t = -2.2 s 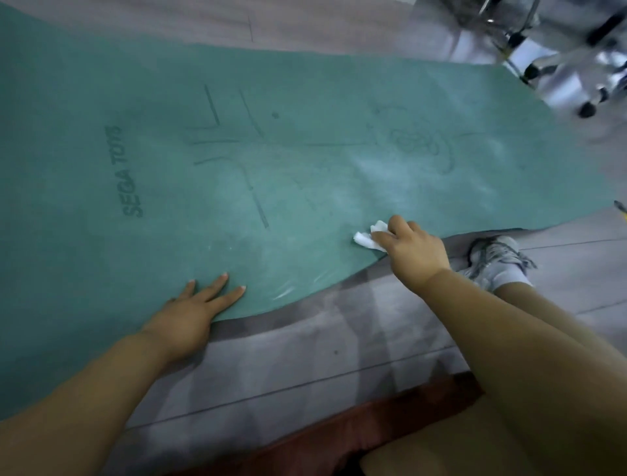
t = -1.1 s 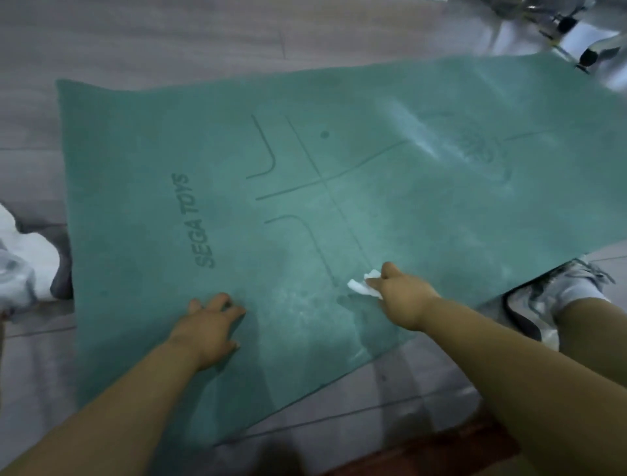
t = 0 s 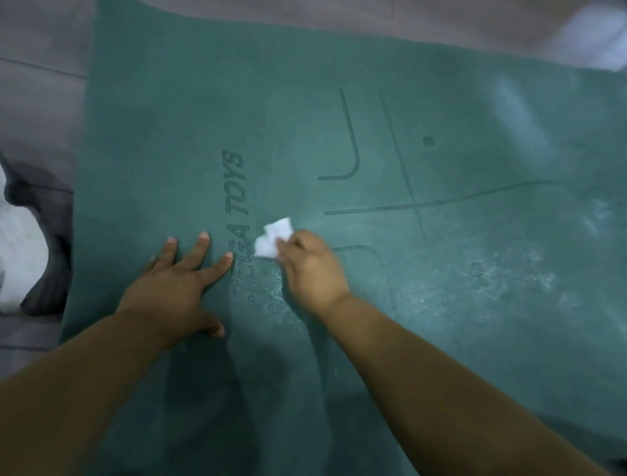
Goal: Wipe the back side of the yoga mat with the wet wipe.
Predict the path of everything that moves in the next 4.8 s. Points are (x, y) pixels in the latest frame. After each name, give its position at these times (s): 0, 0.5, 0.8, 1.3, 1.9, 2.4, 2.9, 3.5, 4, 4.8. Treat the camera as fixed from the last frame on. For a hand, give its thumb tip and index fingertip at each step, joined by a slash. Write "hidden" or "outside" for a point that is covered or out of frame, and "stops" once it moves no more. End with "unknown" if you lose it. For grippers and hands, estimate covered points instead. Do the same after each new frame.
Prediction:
green yoga mat: (372, 236) (372, 236) (372, 236) (372, 236) (372, 236) (372, 236) (372, 236) (372, 236) (372, 236) (423, 270)
white wet wipe: (273, 238) (308, 239) (362, 246) (316, 304) (392, 294) (378, 341) (387, 401) (414, 448) (386, 474) (393, 446)
left hand: (232, 328)/(232, 244) (232, 328)/(233, 242) (232, 328)/(233, 243) (231, 328)/(234, 242) (231, 327)/(234, 250) (228, 345)/(233, 298) (219, 462)/(238, 376) outside/(243, 407) outside/(241, 414) outside/(266, 432)
right hand: (288, 263)/(282, 253) (311, 277)/(305, 251) (366, 268)/(356, 252) (325, 314)/(315, 302) (405, 316)/(397, 293) (395, 363)/(379, 331) (394, 421)/(383, 398) outside/(420, 442) outside/(398, 472) outside

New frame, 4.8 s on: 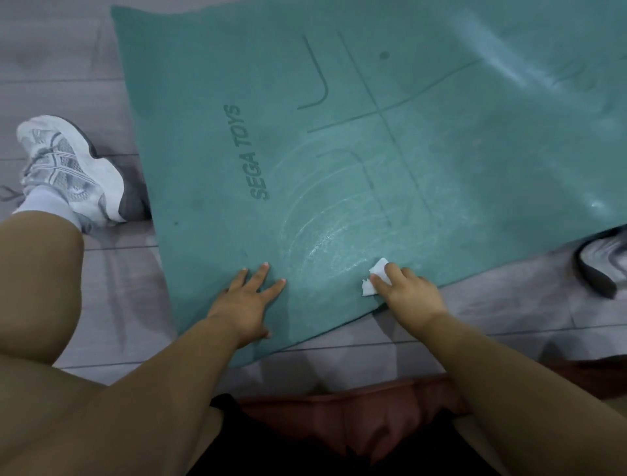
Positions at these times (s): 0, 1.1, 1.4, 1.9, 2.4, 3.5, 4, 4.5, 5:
green yoga mat: (372, 147) (392, 146) (386, 145) (390, 139) (377, 148) stops
white wet wipe: (376, 278) (358, 251) (349, 208) (342, 136) (359, 142) (348, 150) (360, 172) (357, 189) (360, 233)
left hand: (269, 333)/(284, 274) (252, 264)/(249, 214) (239, 249)/(232, 196) (242, 247)/(234, 191) (225, 241)/(221, 191) (225, 240)/(219, 191) (225, 241)/(221, 194) (223, 239)/(230, 229) (257, 312)/(248, 261)
right hand: (406, 321)/(388, 298) (361, 265)/(355, 250) (359, 214)/(352, 203) (341, 151)/(338, 145) (365, 156)/(365, 146) (349, 167)/(349, 151) (363, 186)/(361, 174) (361, 201)/(357, 193) (365, 246)/(356, 233)

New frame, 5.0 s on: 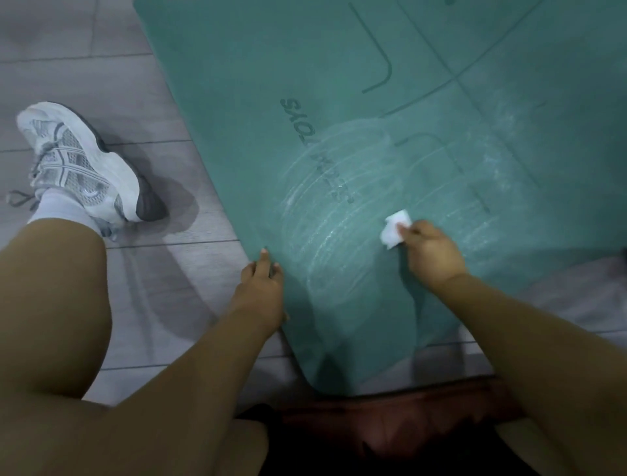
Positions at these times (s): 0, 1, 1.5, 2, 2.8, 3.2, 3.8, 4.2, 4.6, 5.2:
white wet wipe: (395, 229) (380, 286) (428, 260) (344, 264) (355, 299) (293, 335) (277, 257) (247, 249) (228, 216) (250, 140)
left hand: (287, 313)/(275, 259) (291, 309)/(279, 257) (283, 284)/(285, 249) (263, 253)/(254, 223) (262, 291)/(265, 249) (243, 269)/(252, 236) (225, 226)/(229, 192) (213, 203)/(222, 168) (206, 169)/(218, 133) (208, 161)/(214, 117)
right hand: (402, 243)/(390, 228) (387, 299)/(371, 294) (432, 273)/(430, 264) (359, 285)/(351, 256) (374, 321)/(362, 309) (319, 350)/(311, 345) (287, 265)/(284, 262) (253, 244)/(261, 240) (252, 235)/(238, 223) (261, 143)/(255, 134)

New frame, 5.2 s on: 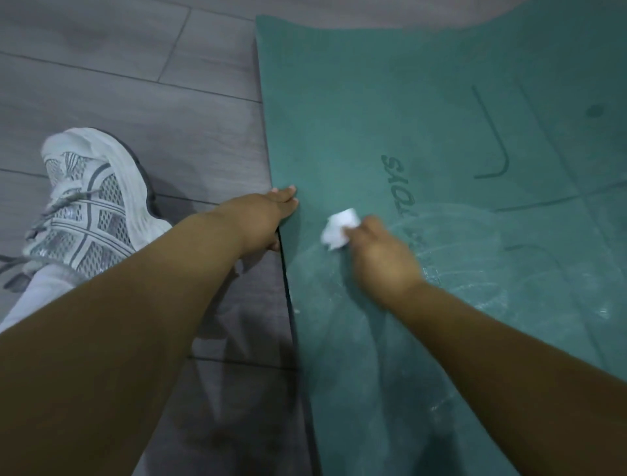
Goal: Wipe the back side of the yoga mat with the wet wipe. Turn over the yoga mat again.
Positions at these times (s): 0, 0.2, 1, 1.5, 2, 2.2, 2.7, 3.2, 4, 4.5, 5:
green yoga mat: (470, 221) (472, 218) (525, 225) (544, 217) (587, 206) (622, 202) outside hidden outside (385, 139) (351, 149)
white wet wipe: (339, 229) (333, 237) (514, 420) outside outside hidden hidden hidden hidden hidden hidden
left hand: (275, 240)/(296, 188) (272, 236)/(295, 188) (345, 389)/(330, 342) outside/(389, 438) (456, 412)/(389, 397) (508, 325)/(397, 269) unknown
right hand: (356, 238)/(345, 222) (343, 268)/(330, 243) (539, 456)/(521, 427) outside outside outside unknown

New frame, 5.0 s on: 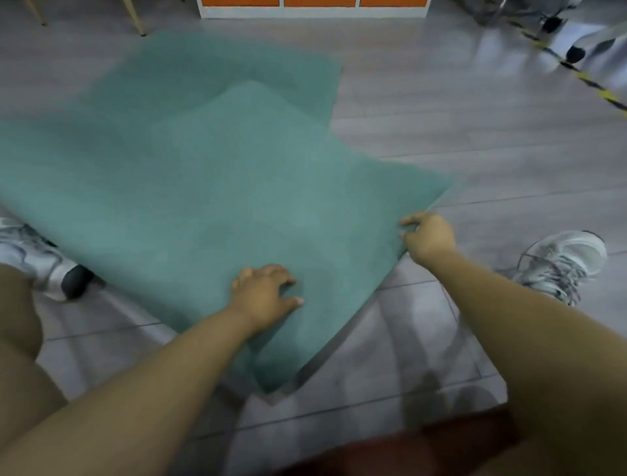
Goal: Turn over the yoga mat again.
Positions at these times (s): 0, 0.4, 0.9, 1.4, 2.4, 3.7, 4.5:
green yoga mat: (211, 191) (226, 185) (246, 182) (317, 156) (299, 152) (211, 77) (160, 69)
left hand: (304, 297)/(295, 278) (336, 351)/(309, 268) (330, 364)/(311, 288) (338, 294)/(365, 244) (227, 257)/(261, 222) (78, 116)/(118, 55) outside
right hand: (406, 233)/(403, 224) (456, 205)/(450, 196) (463, 213)/(460, 202) (536, 246)/(535, 233) (397, 237)/(382, 209) (389, 136)/(365, 85) (359, 177)/(345, 134)

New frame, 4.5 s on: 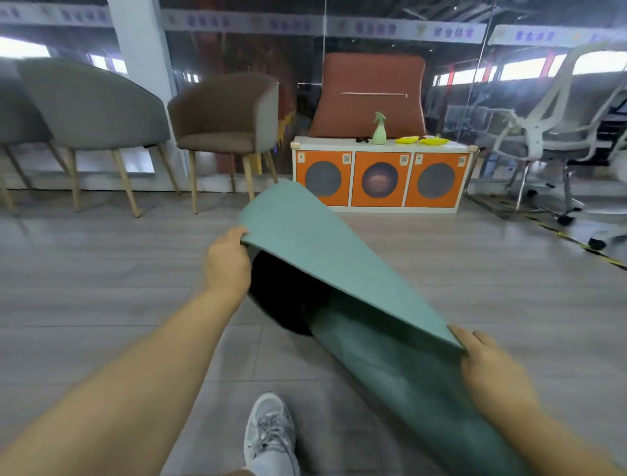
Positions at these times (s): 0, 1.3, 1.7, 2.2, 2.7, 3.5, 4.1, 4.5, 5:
green yoga mat: (338, 280) (353, 286) (266, 264) (195, 335) (246, 363) (350, 356) (346, 378) (365, 393) (391, 378)
left hand: (233, 247)/(245, 233) (271, 258)/(278, 243) (177, 198)/(192, 190) outside/(15, 363) (196, 349)/(202, 339) (459, 462)/(461, 414) outside/(435, 462) outside (427, 473)/(438, 471)
right hand: (465, 354)/(448, 322) (446, 318)/(431, 292) (370, 319)/(357, 295) (236, 404)/(229, 353) (304, 387)/(309, 355) outside/(500, 460) outside outside (516, 455)/(555, 423)

